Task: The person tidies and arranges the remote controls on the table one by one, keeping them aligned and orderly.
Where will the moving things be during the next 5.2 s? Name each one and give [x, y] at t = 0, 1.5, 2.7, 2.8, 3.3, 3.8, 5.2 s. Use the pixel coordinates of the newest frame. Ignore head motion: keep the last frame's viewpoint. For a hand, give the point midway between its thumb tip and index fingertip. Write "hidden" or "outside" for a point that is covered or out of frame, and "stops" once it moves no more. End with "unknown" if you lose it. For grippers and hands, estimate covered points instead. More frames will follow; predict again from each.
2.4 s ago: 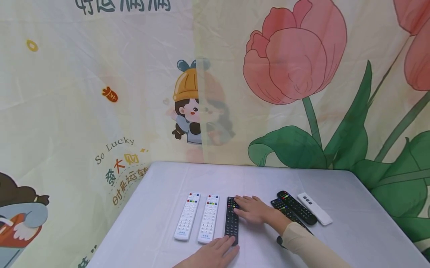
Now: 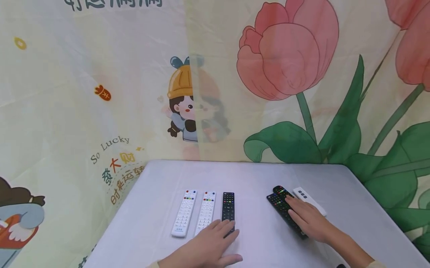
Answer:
long black remote with white sticker: [285, 214] [290, 216] [288, 217] [287, 216] [282, 218] [275, 218] [257, 218]
left hand: [240, 247] [322, 264] [316, 263] [315, 264] [306, 265] [291, 266] outside
right hand: [286, 205] [268, 195] [267, 199] [267, 199] [266, 198] [265, 199] [251, 201]

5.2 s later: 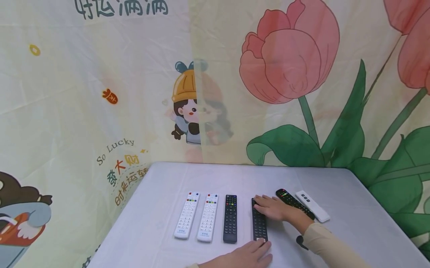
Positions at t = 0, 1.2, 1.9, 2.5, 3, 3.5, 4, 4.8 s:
long black remote with white sticker: [259, 220] [253, 219] stops

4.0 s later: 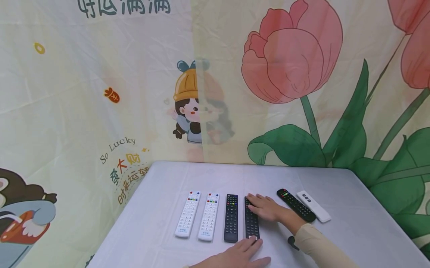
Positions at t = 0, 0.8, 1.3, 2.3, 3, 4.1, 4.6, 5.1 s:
rounded black remote: [296, 205] [296, 205] [296, 205] [296, 205] [296, 208] [295, 207] [294, 207] [288, 210]
left hand: outside outside outside outside [317, 258] [323, 232] [318, 237] [308, 243]

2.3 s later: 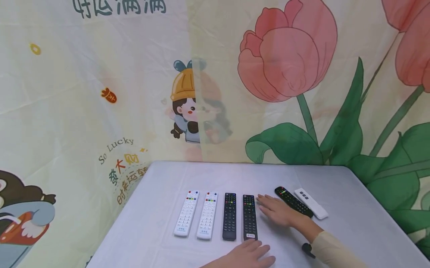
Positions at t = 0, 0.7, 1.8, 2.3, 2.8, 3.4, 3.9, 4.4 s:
rounded black remote: [294, 203] [294, 206] [293, 204] [291, 205] [286, 207] [277, 211] [273, 213] [271, 214]
left hand: outside [313, 255] [320, 228] [315, 233] [306, 239] [291, 247] [286, 249] [285, 252]
right hand: [258, 202] [275, 187] [273, 186] [274, 187] [273, 189] [270, 193] [267, 196] unknown

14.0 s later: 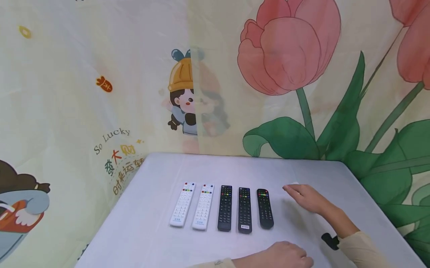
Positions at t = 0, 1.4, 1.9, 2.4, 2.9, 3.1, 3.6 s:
slim white remote with three black buttons: [296, 184] [305, 201] [302, 201] [298, 202] [295, 205] [293, 206] [290, 208]
right hand: [282, 188] [288, 183] [293, 184] [292, 185] [290, 186] [288, 188] [284, 192]

